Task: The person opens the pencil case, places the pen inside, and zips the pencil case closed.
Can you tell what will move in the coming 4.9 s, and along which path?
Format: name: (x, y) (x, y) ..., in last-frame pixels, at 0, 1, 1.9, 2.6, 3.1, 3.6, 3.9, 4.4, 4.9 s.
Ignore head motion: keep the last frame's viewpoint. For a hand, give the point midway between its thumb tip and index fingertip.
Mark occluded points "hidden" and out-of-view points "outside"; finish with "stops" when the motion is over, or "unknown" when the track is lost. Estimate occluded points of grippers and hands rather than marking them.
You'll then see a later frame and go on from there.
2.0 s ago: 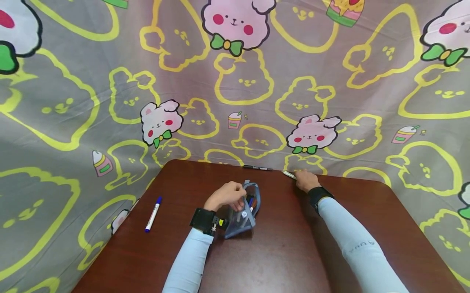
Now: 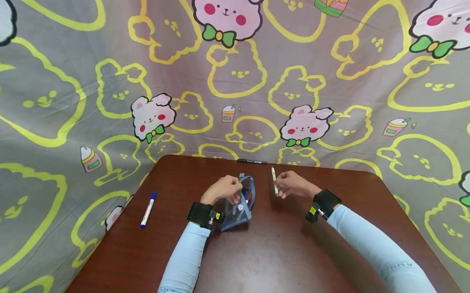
slim white pen: (275, 181) (254, 188) (247, 195) stops
right hand: (275, 184) (253, 193) (251, 194) (252, 182) (257, 173) (259, 169) (259, 167) stops

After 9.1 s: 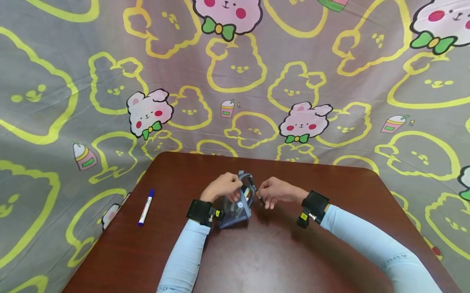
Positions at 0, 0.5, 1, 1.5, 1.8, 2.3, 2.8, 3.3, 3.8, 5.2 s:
translucent blue-gray mesh pencil case: (239, 207) (238, 207) (238, 207) (237, 206) (237, 205) (240, 203) (246, 197) stops
black marker pen: (257, 193) (247, 191) hidden hidden hidden hidden hidden hidden hidden hidden
left hand: (240, 187) (239, 187) (240, 186) (237, 185) (236, 183) (236, 182) (235, 183) (235, 183) (233, 185) (156, 185)
right hand: (258, 196) (248, 193) (254, 190) (258, 187) (257, 190) (254, 189) (255, 179) (257, 177) stops

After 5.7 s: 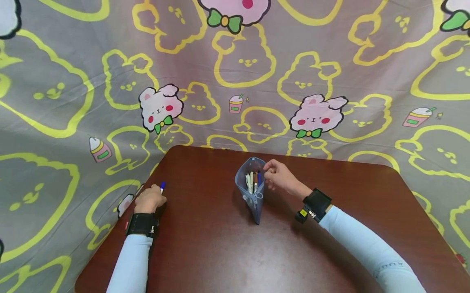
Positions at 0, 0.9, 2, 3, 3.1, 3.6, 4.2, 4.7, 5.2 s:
translucent blue-gray mesh pencil case: (252, 191) (252, 191) (253, 192) (256, 195) (256, 198) (257, 194) (257, 197) (262, 197) (269, 199)
white marker with blue cap: (161, 190) (180, 187) (242, 176) (252, 178) (253, 175) (253, 175) (253, 175) (253, 175) hidden
left hand: (158, 198) (180, 189) (245, 176) (257, 181) (260, 187) (259, 194) (254, 190) (256, 201) (269, 191)
right hand: (265, 173) (264, 173) (263, 174) (265, 174) (266, 174) (266, 175) (268, 176) (269, 176) (277, 179)

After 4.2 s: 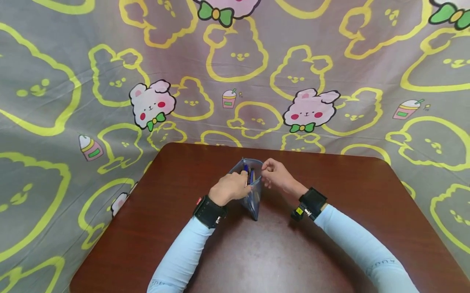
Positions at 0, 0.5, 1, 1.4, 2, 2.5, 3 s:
translucent blue-gray mesh pencil case: (252, 193) (257, 193) (263, 194) (266, 193) (265, 193) (264, 192) (262, 196)
left hand: (249, 186) (250, 197) (263, 187) (268, 184) (267, 180) (260, 172) (250, 153)
right hand: (262, 171) (264, 171) (272, 174) (276, 193) (278, 200) (281, 207) (280, 219)

